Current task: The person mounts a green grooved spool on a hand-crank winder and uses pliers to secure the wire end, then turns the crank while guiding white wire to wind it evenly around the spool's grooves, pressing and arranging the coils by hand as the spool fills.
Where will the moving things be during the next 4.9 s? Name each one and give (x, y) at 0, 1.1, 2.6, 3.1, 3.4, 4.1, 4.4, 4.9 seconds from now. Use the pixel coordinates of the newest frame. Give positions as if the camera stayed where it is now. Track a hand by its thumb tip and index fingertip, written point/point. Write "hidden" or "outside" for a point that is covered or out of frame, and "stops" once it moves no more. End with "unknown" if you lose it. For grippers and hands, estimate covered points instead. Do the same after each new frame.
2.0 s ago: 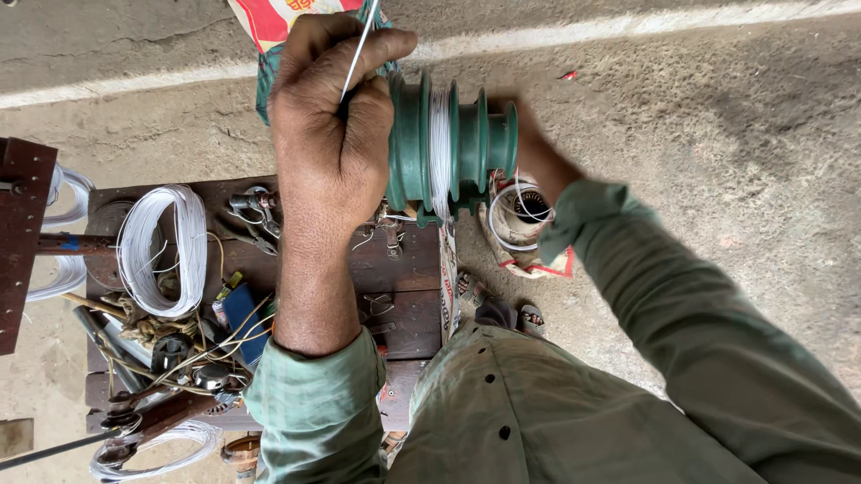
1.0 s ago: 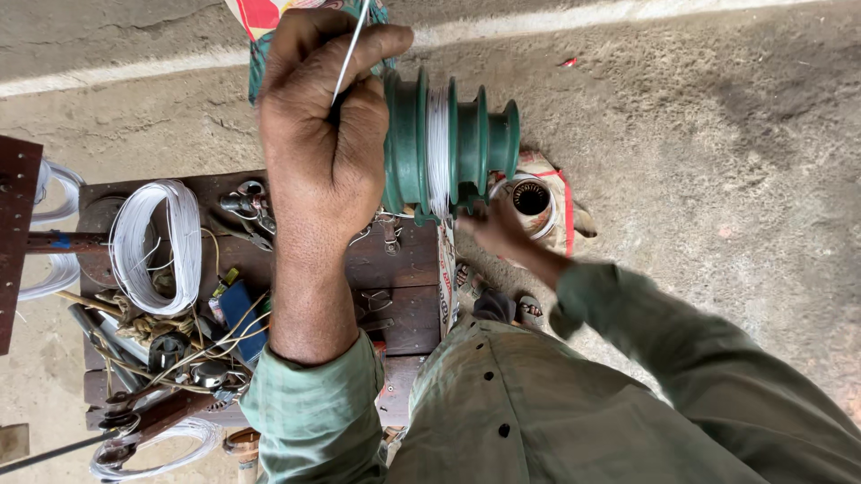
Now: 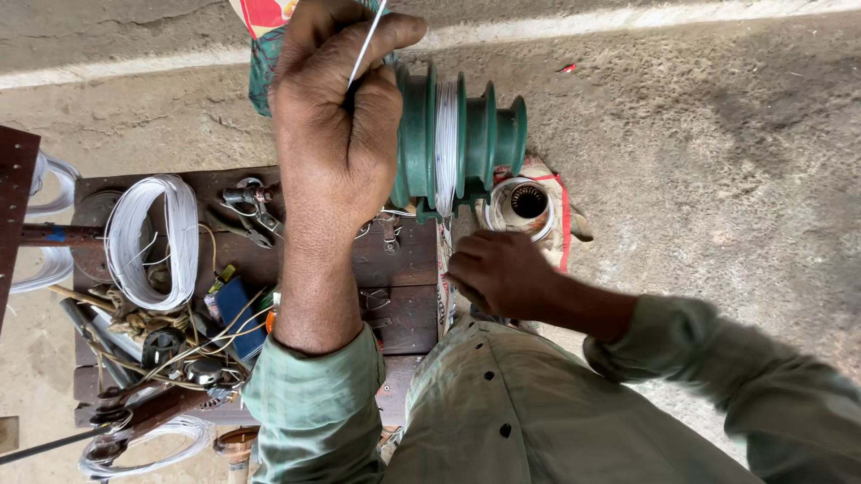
green grooved spool with wooden backing: (457, 140) (459, 139) (443, 113) (420, 113) (411, 107) (425, 118) (429, 112) (427, 90)
long white winding wire: (447, 145) (446, 144) (454, 128) (426, 126) (411, 118) (427, 125) (439, 122) (437, 111)
left hand: (372, 77)/(413, 31) (371, 76)/(412, 35) (514, 299)/(504, 309) (484, 225)/(483, 202) (443, 152)/(435, 179) (438, 203)/(427, 206) (470, 161)/(489, 172) (456, 119)/(451, 108)
right hand: (460, 278)/(465, 270) (463, 32)/(493, 27) (443, 38)/(467, 25) (412, 19)/(438, 6) (405, 28)/(427, 18) (424, 38)/(436, 25) (426, 28)/(441, 16) outside

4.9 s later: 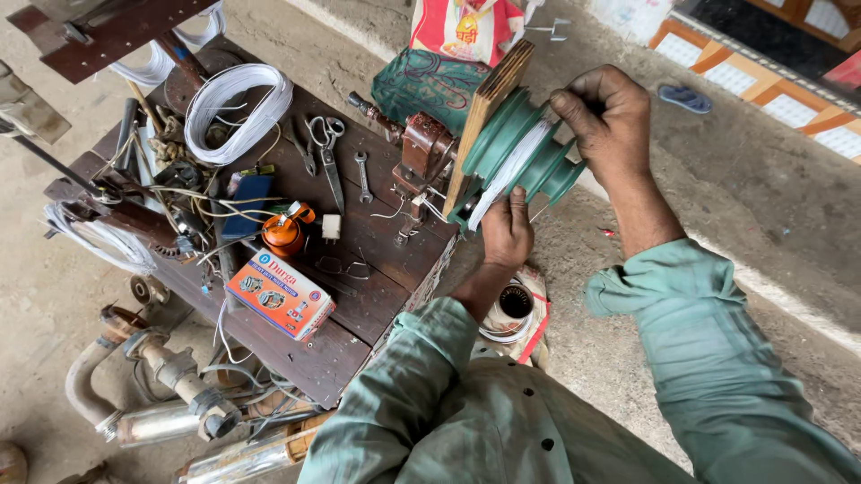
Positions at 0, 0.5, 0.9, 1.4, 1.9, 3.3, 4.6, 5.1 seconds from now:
green grooved spool with wooden backing: (514, 156) (513, 162) (507, 138) (524, 158) (532, 182) (522, 195) (523, 167) (521, 173)
long white winding wire: (513, 169) (513, 170) (509, 168) (502, 164) (537, 190) (526, 192) (518, 176) (507, 199)
left hand: (517, 190)/(518, 182) (482, 253)/(482, 249) (496, 207)/(479, 193) (486, 194)/(474, 196) (501, 227)/(487, 214) (434, 212)/(439, 204) (513, 92)/(538, 89) (502, 95)/(529, 67)
right hand: (554, 98)/(571, 99) (564, 104)/(588, 89) (486, 198)/(501, 186) (515, 148)/(569, 122) (568, 113)/(587, 118) (456, 267)/(466, 261) (567, 124)/(590, 130) (449, 255)/(458, 256)

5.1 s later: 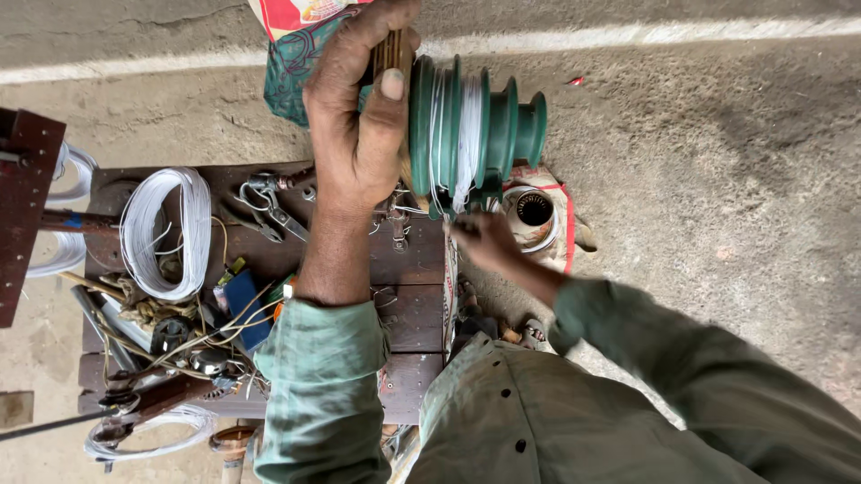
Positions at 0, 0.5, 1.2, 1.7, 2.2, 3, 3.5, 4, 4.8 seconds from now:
right hand: (450, 229)/(458, 223) (466, 13)/(467, 11) (480, 59)/(482, 60) (442, 257)/(453, 252) (466, 83)/(467, 83) (464, 59)/(471, 42) (446, 228)/(470, 225) (486, 158)/(481, 150) unknown

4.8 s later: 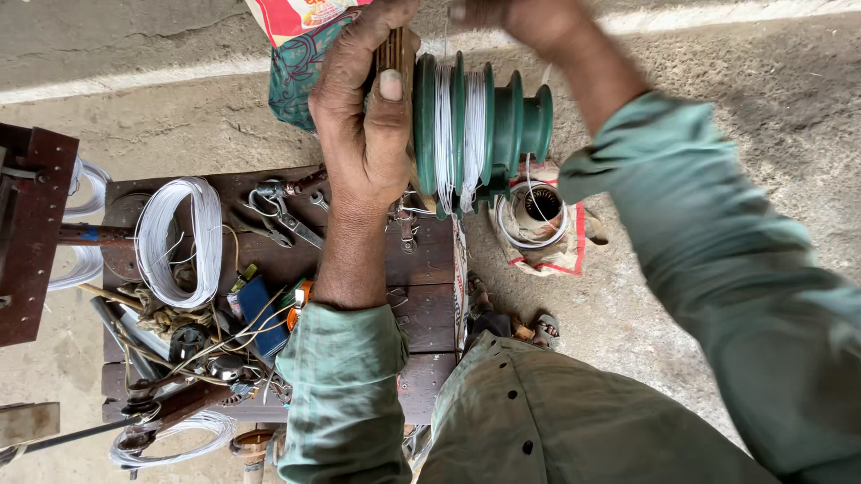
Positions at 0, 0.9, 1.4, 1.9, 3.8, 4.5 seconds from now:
long white winding wire: hidden (463, 136) (459, 138) (445, 137) (437, 136) (439, 133)

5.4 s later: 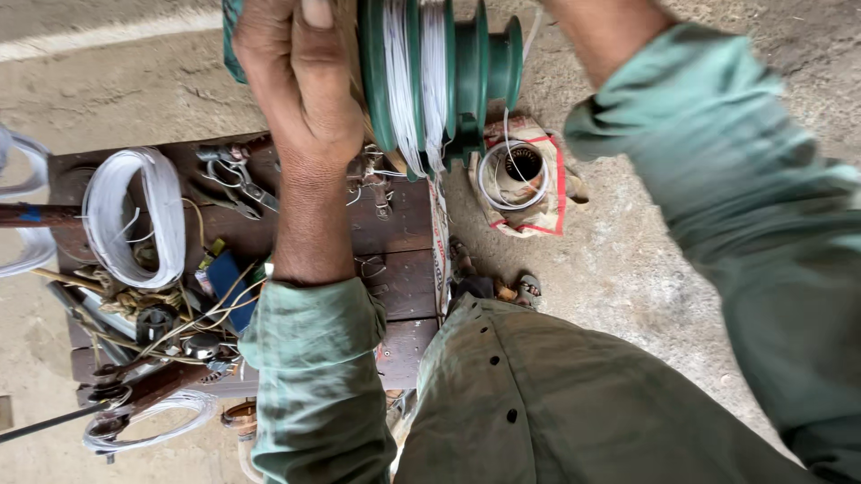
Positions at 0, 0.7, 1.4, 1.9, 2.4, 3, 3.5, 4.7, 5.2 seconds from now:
green grooved spool with wooden backing: (433, 78) (430, 75) (391, 57) (430, 72) stops
long white winding wire: (400, 83) (383, 89) (392, 62) (389, 89) (397, 82) (397, 84) (400, 88) (396, 81) (404, 89)
right hand: (419, 53)/(430, 36) (436, 160)/(441, 149) (416, 135)/(439, 111) (439, 158)/(448, 154) outside (430, 247)/(437, 233) (438, 95)/(440, 80) (439, 236)/(440, 213) (442, 136)/(456, 146)

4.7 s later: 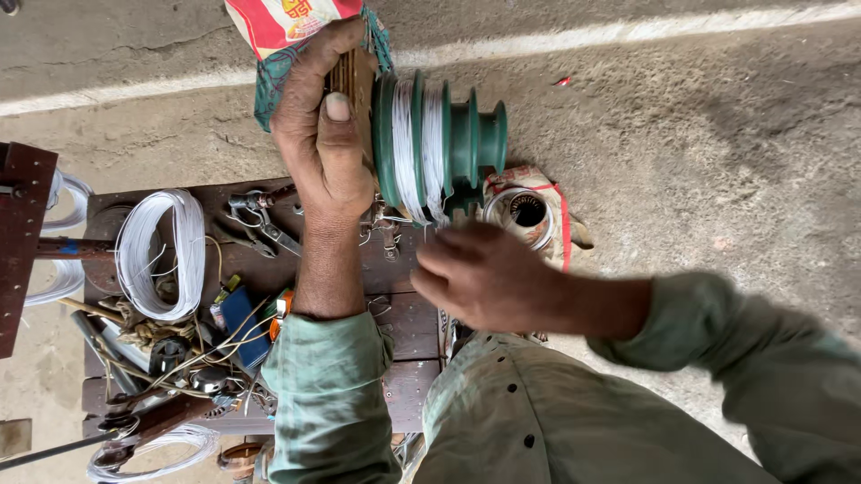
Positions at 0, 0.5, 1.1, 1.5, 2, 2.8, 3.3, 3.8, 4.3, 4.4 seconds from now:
long white winding wire: (404, 148) (413, 147) (412, 145) (422, 143) hidden hidden (409, 149) stops
right hand: (439, 284)/(440, 263) (447, 189)/(460, 197) (423, 34)/(422, 15) (443, 237)/(452, 239) unknown

